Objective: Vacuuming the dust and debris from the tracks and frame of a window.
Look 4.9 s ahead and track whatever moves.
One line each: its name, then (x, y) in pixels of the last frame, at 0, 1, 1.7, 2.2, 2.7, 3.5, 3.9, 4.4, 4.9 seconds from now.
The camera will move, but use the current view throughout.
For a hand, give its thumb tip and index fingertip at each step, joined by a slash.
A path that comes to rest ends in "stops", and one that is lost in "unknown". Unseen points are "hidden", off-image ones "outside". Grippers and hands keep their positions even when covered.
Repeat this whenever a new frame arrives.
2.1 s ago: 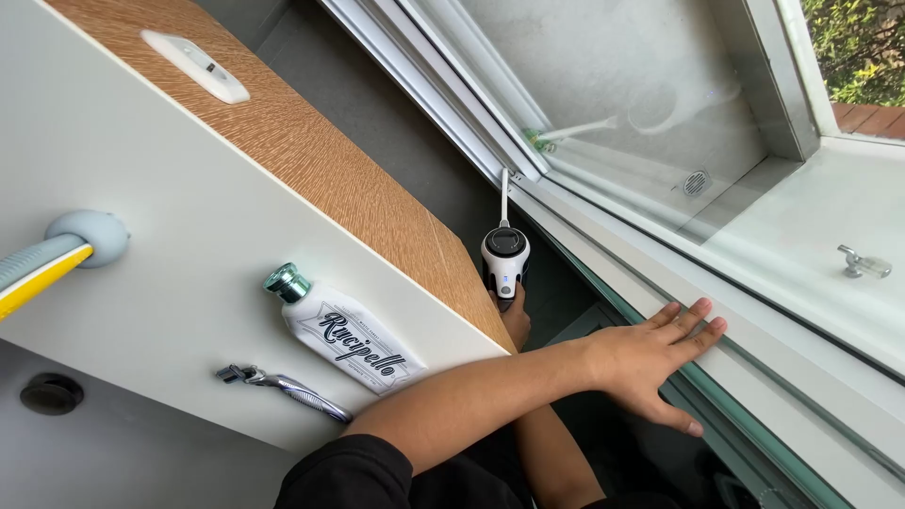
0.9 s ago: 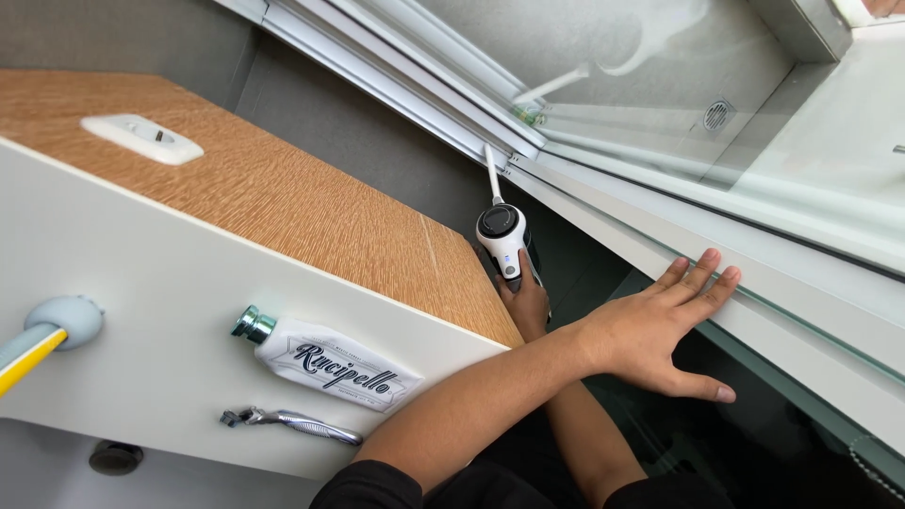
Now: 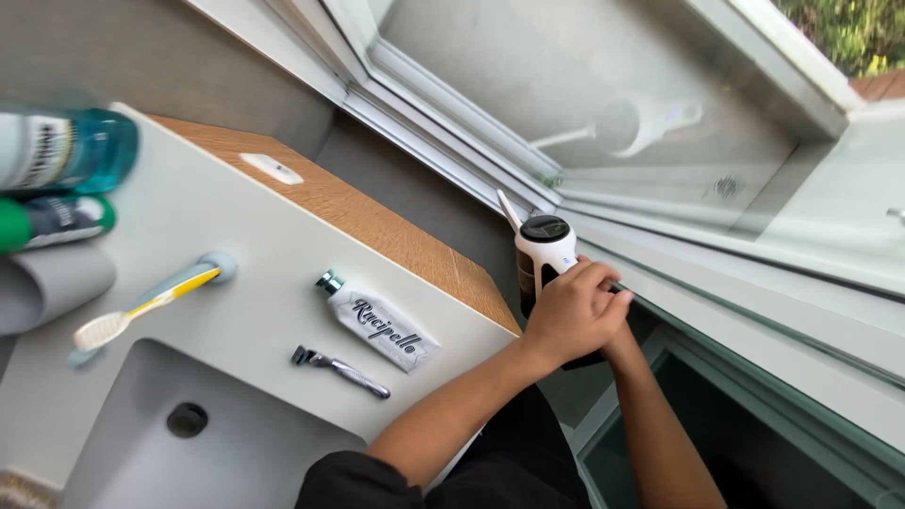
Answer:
white and black handheld vacuum: (547, 262) (640, 39) outside (474, 18) (461, 5) (461, 5) outside (444, 9) (426, 7)
left hand: (629, 299)/(621, 275) (573, 34)/outside (580, 89)/(517, 18) (677, 277)/(646, 259) (690, 295)/(655, 273) (688, 273)/(653, 252) (699, 276)/(663, 259) (703, 273)/(662, 253) (703, 257)/(662, 240)
right hand: (574, 284)/(578, 252) (704, 36)/outside outside (468, 6)/outside outside outside outside outside (442, 14)/outside

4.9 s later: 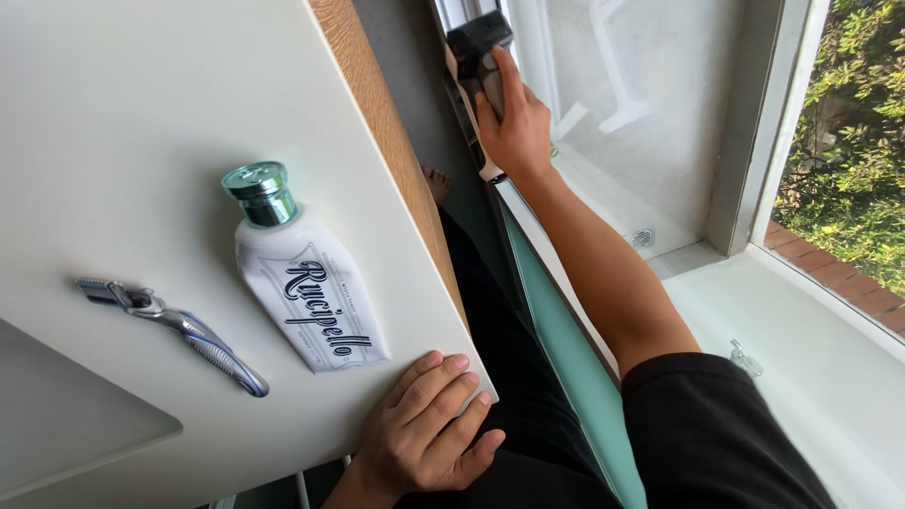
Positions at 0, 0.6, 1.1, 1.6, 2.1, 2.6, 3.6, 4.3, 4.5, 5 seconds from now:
white and black handheld vacuum: (477, 88) (510, 103) (519, 138) (522, 115) (527, 111) (531, 102) (529, 104) (519, 114) (516, 120) (514, 101)
right hand: (481, 103)/(497, 52) (524, 99)/(542, 51) (527, 135)/(540, 91) (533, 103)/(549, 58) (536, 107)/(551, 63) (544, 92)/(563, 45) (540, 84)/(556, 48) (528, 106)/(545, 64) (525, 115)/(540, 72) (525, 99)/(547, 56)

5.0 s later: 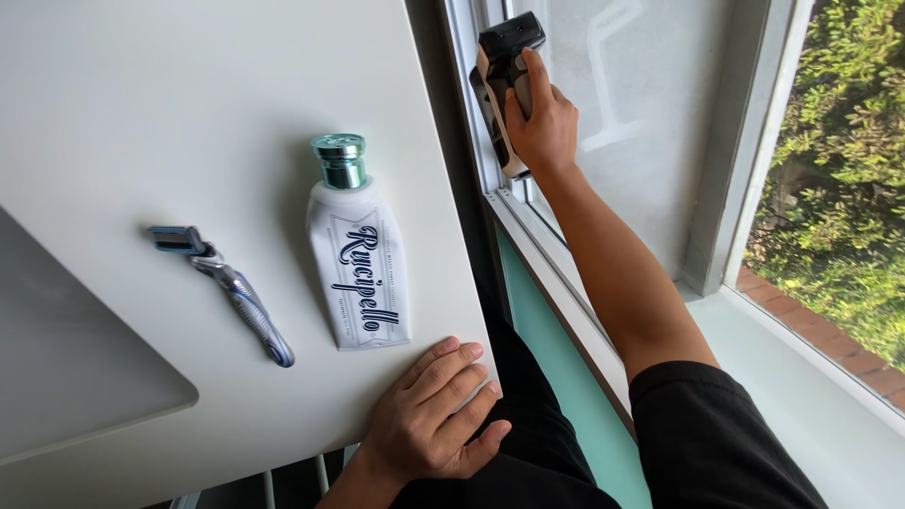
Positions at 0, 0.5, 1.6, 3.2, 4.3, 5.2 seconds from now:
white and black handheld vacuum: (505, 96) (525, 113) (500, 475) outside hidden outside
frosted green sliding glass door: (568, 375) (568, 375) (568, 375) hidden outside outside
left hand: (505, 419)/(490, 387) (501, 463)/(487, 426) outside unknown
right hand: (516, 92)/(532, 47) (535, 99)/(556, 58) (492, 492)/(542, 463) outside outside outside

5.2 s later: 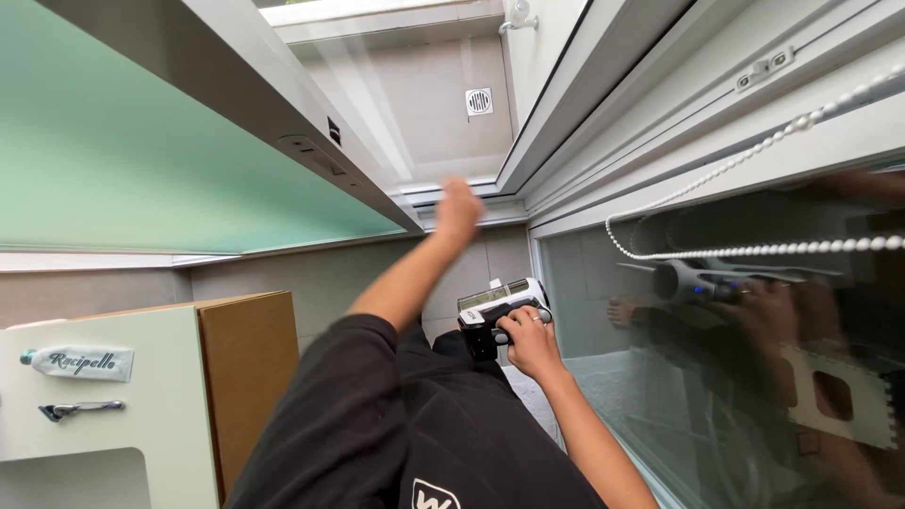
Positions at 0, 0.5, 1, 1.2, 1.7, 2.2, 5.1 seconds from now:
white and black handheld vacuum: (499, 315) (500, 311) (495, 309) (495, 307) (486, 304) (475, 285) (451, 248)
frosted green sliding glass door: (163, 148) (155, 139) (137, 149) (146, 157) (127, 252) stops
left hand: (495, 221)/(481, 208) (378, 194)/(388, 167) (354, 206)/(364, 178) (355, 209)/(361, 182) (430, 270)/(414, 255) (503, 264)/(507, 281) unknown
right hand: (519, 342)/(502, 326) (518, 337)/(502, 322) (517, 332)/(498, 318) (517, 330)/(498, 319) (514, 325)/(502, 323) (504, 326)/(485, 322) (464, 261)/(447, 237)

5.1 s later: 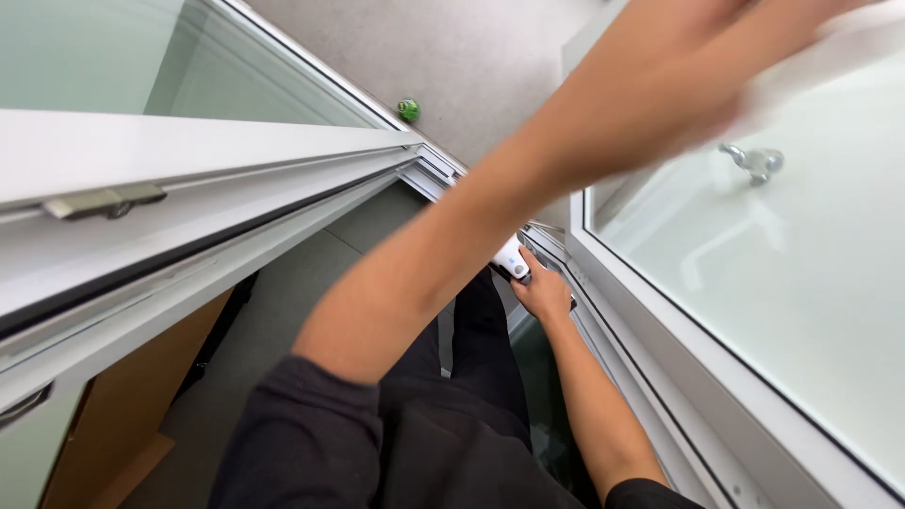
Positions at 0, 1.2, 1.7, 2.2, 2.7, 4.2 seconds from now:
white and black handheld vacuum: (515, 260) (501, 203) (472, 246) (477, 257) (476, 262) (474, 244)
right hand: (512, 282)/(522, 248) (515, 235)/(498, 200) (482, 283)/(485, 245) (485, 293)/(485, 257) (487, 297)/(488, 260) (484, 279)/(487, 242)

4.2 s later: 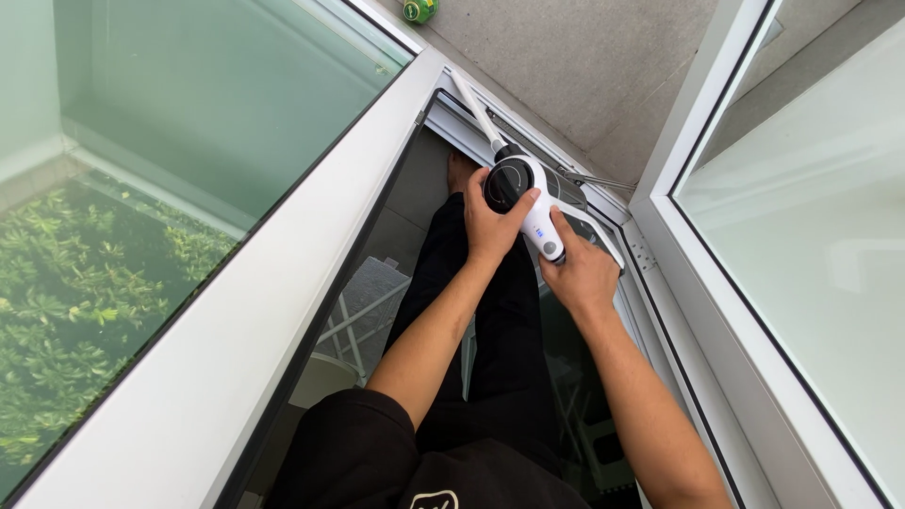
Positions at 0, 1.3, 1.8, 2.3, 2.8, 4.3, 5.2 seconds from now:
white and black handheld vacuum: (533, 205) (530, 194) (540, 155) (540, 153) (580, 200) (613, 91) (592, 168)
left hand: (534, 194)/(486, 167) (523, 180)/(480, 162) (528, 169)/(485, 145) (499, 161)/(473, 140) (474, 97)/(435, 67) (545, 82)/(566, 98) (542, 149)/(564, 157)
right hand: (543, 253)/(552, 205) (545, 239)/(546, 189) (569, 197)/(558, 146) (571, 205)/(561, 153) (601, 242)/(618, 202) (653, 114)/(642, 64) (622, 198)/(618, 147)

